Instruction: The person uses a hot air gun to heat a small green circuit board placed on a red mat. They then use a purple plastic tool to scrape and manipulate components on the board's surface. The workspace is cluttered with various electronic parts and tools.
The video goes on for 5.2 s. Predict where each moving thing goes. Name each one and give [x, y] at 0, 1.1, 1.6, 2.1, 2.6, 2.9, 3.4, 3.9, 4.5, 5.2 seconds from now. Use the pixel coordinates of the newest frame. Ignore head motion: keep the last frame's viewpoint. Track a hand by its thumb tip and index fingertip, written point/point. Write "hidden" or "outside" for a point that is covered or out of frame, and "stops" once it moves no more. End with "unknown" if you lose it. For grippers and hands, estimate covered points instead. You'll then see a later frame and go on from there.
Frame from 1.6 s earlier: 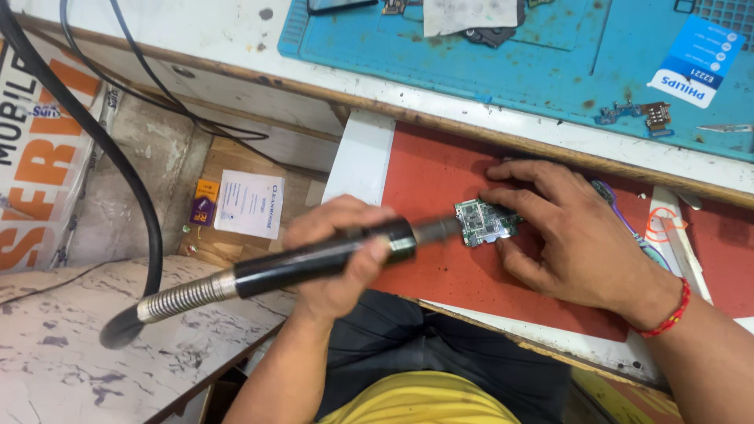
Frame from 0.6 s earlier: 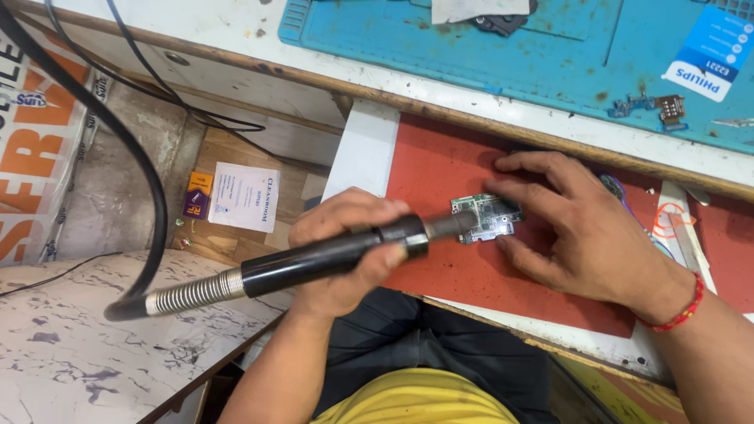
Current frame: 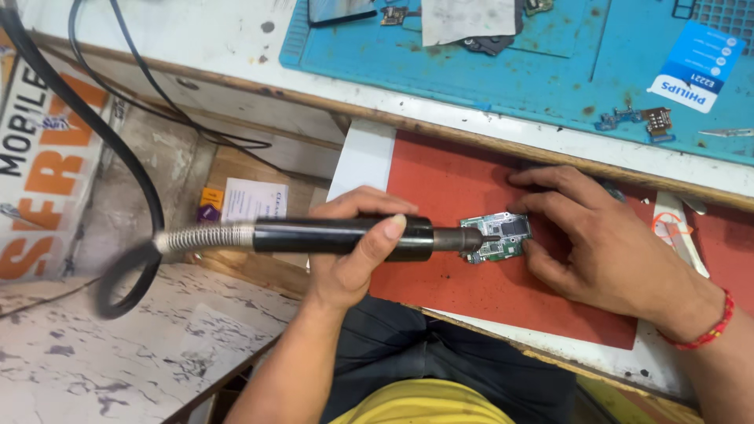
black hot air gun: [339, 237] [343, 240] [351, 246] [347, 233] [345, 236] [355, 247] [363, 250] [358, 228] [335, 234] [340, 231]
left hand: [393, 222]/[400, 206] [411, 230]/[407, 206] [415, 229]/[410, 206] [420, 228]/[416, 204] [420, 228]/[415, 204] [424, 233]/[419, 207] [435, 234]/[426, 210] [426, 220]/[420, 200] [405, 209]/[402, 191] [406, 216]/[409, 197]
right hand: [529, 246]/[511, 205] [519, 234]/[509, 194] [529, 234]/[510, 197] [526, 229]/[511, 187] [533, 233]/[521, 191] [535, 237]/[521, 193] [538, 236]/[524, 194] outside/[485, 396] outside outside

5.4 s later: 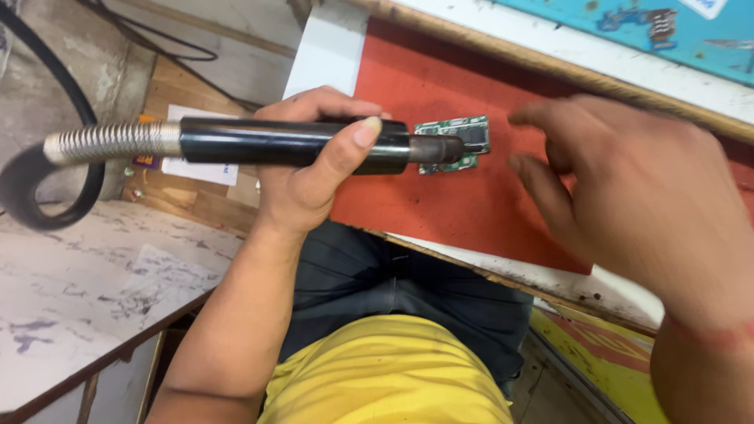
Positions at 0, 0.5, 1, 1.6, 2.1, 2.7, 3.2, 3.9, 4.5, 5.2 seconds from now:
black hot air gun: [292, 143] [304, 157] [301, 160] [297, 145] [313, 154] [306, 143] [320, 158] [317, 160] [302, 142] [304, 144]
small green circuit board: [452, 144] [455, 136] [466, 142] [468, 137] [469, 134] [466, 139] [462, 138] [463, 136] [467, 136] [457, 142]
left hand: [370, 125]/[373, 114] [387, 133]/[377, 116] [386, 145]/[378, 122] [383, 126]/[374, 111] [391, 131]/[387, 114] [389, 125]/[379, 109] [397, 140]/[387, 118] [388, 139]/[380, 113] [384, 135]/[377, 112] [390, 131]/[378, 106]
right hand: [529, 164]/[529, 125] [495, 157]/[484, 108] [504, 162]/[499, 122] [506, 157]/[497, 113] [506, 155]/[498, 113] [505, 154]/[500, 115] [500, 150]/[496, 114] [506, 153]/[501, 115] [506, 148]/[502, 115] [500, 155]/[496, 119]

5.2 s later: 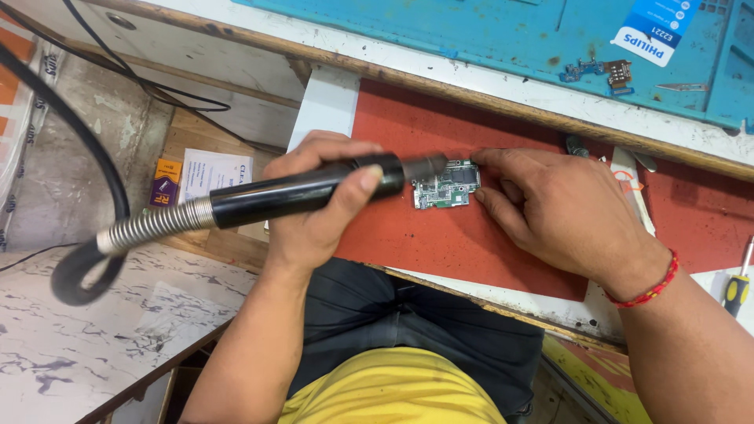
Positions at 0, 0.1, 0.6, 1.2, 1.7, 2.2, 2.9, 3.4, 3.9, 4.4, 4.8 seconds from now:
black hot air gun: [304, 192] [317, 208] [295, 203] [311, 209] [311, 213] [293, 226] [282, 228] [296, 238] [300, 228] [294, 227] [295, 223]
small green circuit board: [445, 184] [444, 184] [464, 181] [469, 179] [468, 180] [463, 182] [461, 184] [460, 179] [458, 185] [456, 183] [455, 180]
left hand: [381, 179]/[371, 156] [388, 189]/[383, 166] [363, 181]/[359, 164] [376, 190]/[374, 172] [377, 195]/[372, 171] [363, 210]/[355, 181] [354, 221]/[346, 189] [367, 224]/[360, 190] [372, 224]/[364, 189] [368, 213]/[356, 183] [368, 215]/[357, 181]
right hand: [486, 194]/[482, 161] [484, 195]/[478, 162] [503, 191]/[498, 151] [486, 207]/[485, 159] [488, 206]/[482, 159] [486, 212]/[479, 160] [485, 213]/[474, 158] [477, 209]/[479, 154] [479, 215]/[472, 163] [477, 212]/[472, 157] [478, 208]/[475, 155]

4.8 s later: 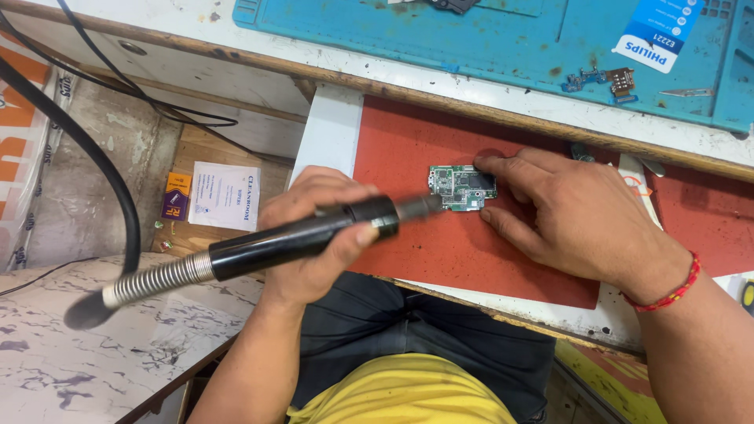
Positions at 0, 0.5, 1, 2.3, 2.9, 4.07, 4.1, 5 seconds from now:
black hot air gun: [303, 238] [307, 243] [309, 243] [304, 238] [308, 236] [313, 254] stops
small green circuit board: [461, 187] [458, 192] [455, 193] [452, 198] [456, 188] [448, 201] stops
left hand: [375, 228]/[362, 194] [380, 241]/[371, 200] [387, 232]/[373, 194] [378, 229]/[365, 193] [396, 229]/[376, 184] [383, 244]/[369, 205] [383, 246]/[370, 206] [378, 249]/[371, 208]
right hand: [484, 215]/[480, 162] [492, 206]/[486, 168] [494, 217]/[497, 191] [486, 208]/[480, 168] [495, 200]/[490, 157] [488, 213]/[474, 174] [487, 214]/[474, 174] [481, 212]/[474, 171]

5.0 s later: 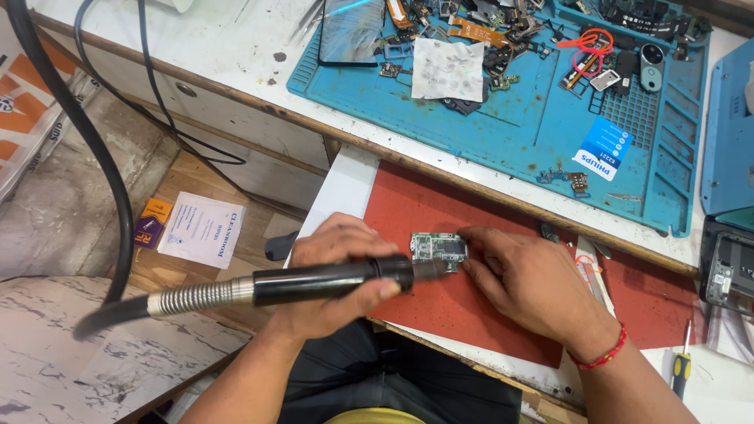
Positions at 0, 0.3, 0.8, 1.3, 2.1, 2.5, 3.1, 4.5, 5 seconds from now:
small green circuit board: [439, 251] [454, 242] [453, 243] stops
left hand: [393, 284]/[388, 249] [388, 282]/[385, 251] [395, 281]/[388, 250] [392, 277]/[385, 247] [394, 281]/[385, 249] [394, 280]/[385, 248] [395, 281]/[386, 249] [405, 306]/[397, 256] [406, 307]/[401, 256]
right hand: [469, 266]/[466, 232] [485, 258]/[482, 227] [481, 259]/[477, 228] stops

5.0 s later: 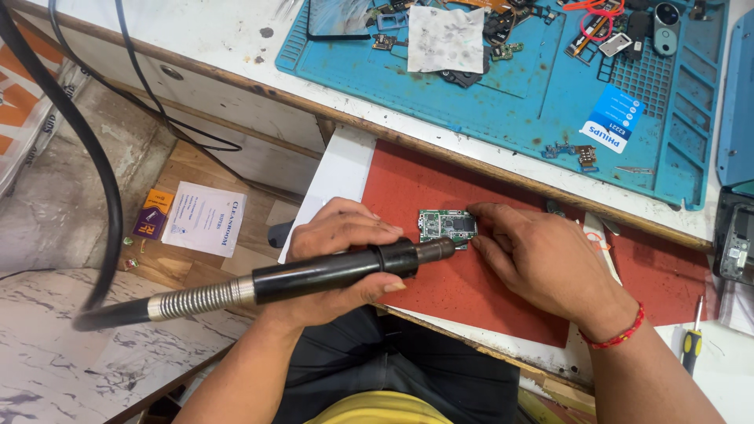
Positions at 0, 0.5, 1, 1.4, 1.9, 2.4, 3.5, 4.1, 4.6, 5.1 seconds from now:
black hot air gun: [332, 272] [326, 267] [314, 259] [320, 262] [315, 262] [311, 254] [305, 262] [311, 270] [311, 266] [310, 255]
left hand: [402, 293]/[395, 240] [391, 271]/[386, 244] [379, 251]/[374, 230] [380, 252]/[374, 232] [379, 252]/[374, 230] [379, 251]/[370, 224] [371, 258]/[367, 234] [376, 264]/[372, 238] [379, 261]/[371, 231] [376, 252]/[364, 222]
right hand: [480, 245]/[476, 214] [476, 259]/[471, 206] [479, 259]/[477, 215] [479, 255]/[477, 215] [474, 259]/[468, 218] [474, 263]/[468, 219] [479, 264]/[467, 219] stops

